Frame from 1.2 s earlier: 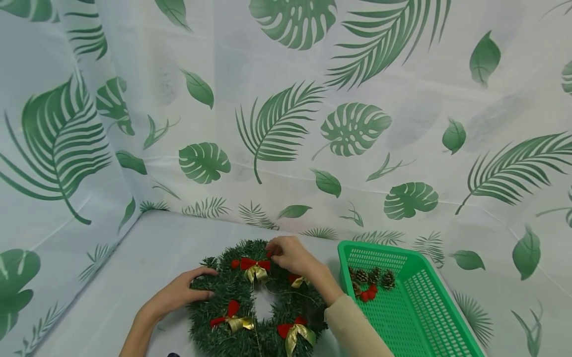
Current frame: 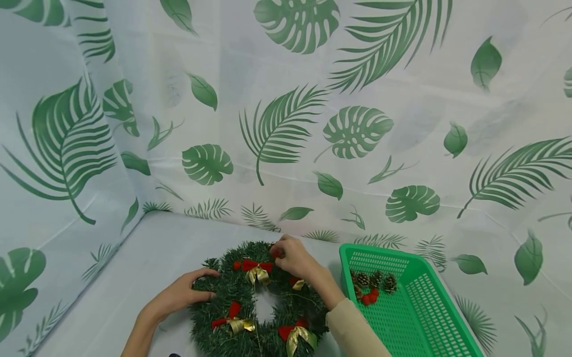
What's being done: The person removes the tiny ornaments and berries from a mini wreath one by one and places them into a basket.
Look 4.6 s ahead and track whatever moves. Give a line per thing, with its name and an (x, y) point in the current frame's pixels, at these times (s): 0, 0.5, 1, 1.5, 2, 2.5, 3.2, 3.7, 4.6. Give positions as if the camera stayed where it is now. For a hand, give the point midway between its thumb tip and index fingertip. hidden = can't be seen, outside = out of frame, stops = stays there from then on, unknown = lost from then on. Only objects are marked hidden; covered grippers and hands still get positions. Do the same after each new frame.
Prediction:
small red berry: (279, 253) (287, 254) (296, 256) (312, 257) (332, 261) (351, 263) (372, 279) (375, 290) (375, 291)
right hand: (282, 257) (291, 257) (302, 259) (319, 261) (338, 264) (356, 266) (378, 281) (384, 291) (387, 295)

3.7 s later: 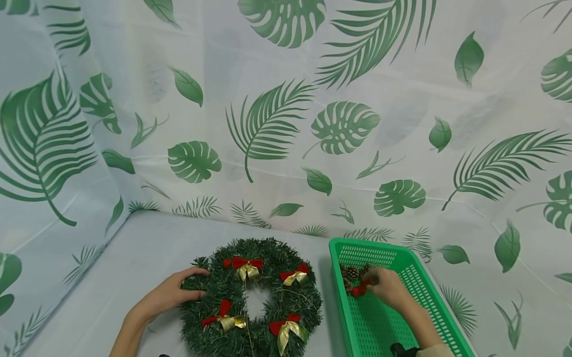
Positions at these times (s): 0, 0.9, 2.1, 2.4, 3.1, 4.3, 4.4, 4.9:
right hand: (373, 284) (375, 287) (355, 274) (348, 268) (320, 258) (276, 258) (273, 258) (257, 258)

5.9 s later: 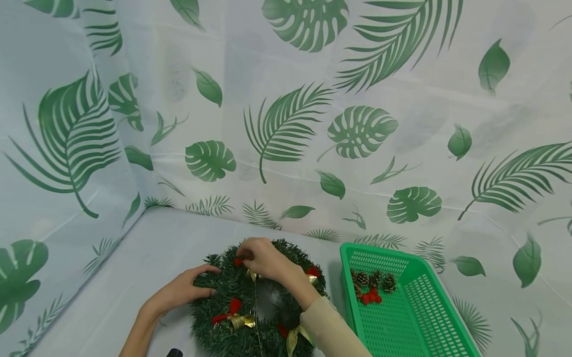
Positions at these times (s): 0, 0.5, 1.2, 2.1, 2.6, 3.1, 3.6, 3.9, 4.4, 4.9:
small red berry: (238, 263) (237, 259) (239, 258) (244, 253) (253, 253) (263, 256) (277, 259) (286, 260) (306, 263) (318, 265)
right hand: (250, 259) (244, 260) (245, 260) (251, 257) (258, 257) (267, 260) (282, 262) (292, 264) (312, 267) (325, 268)

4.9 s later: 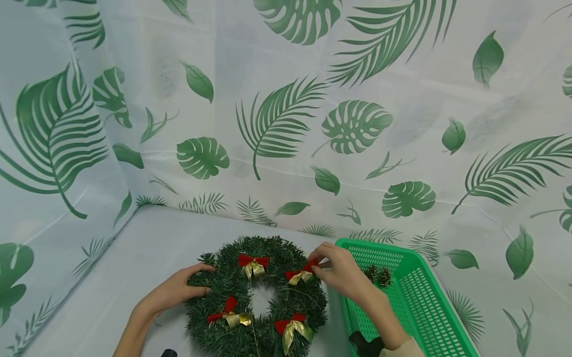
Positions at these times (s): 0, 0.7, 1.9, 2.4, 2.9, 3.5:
small red berry: (314, 262) (334, 265) (368, 281) stops
right hand: (320, 265) (341, 268) (377, 282) stops

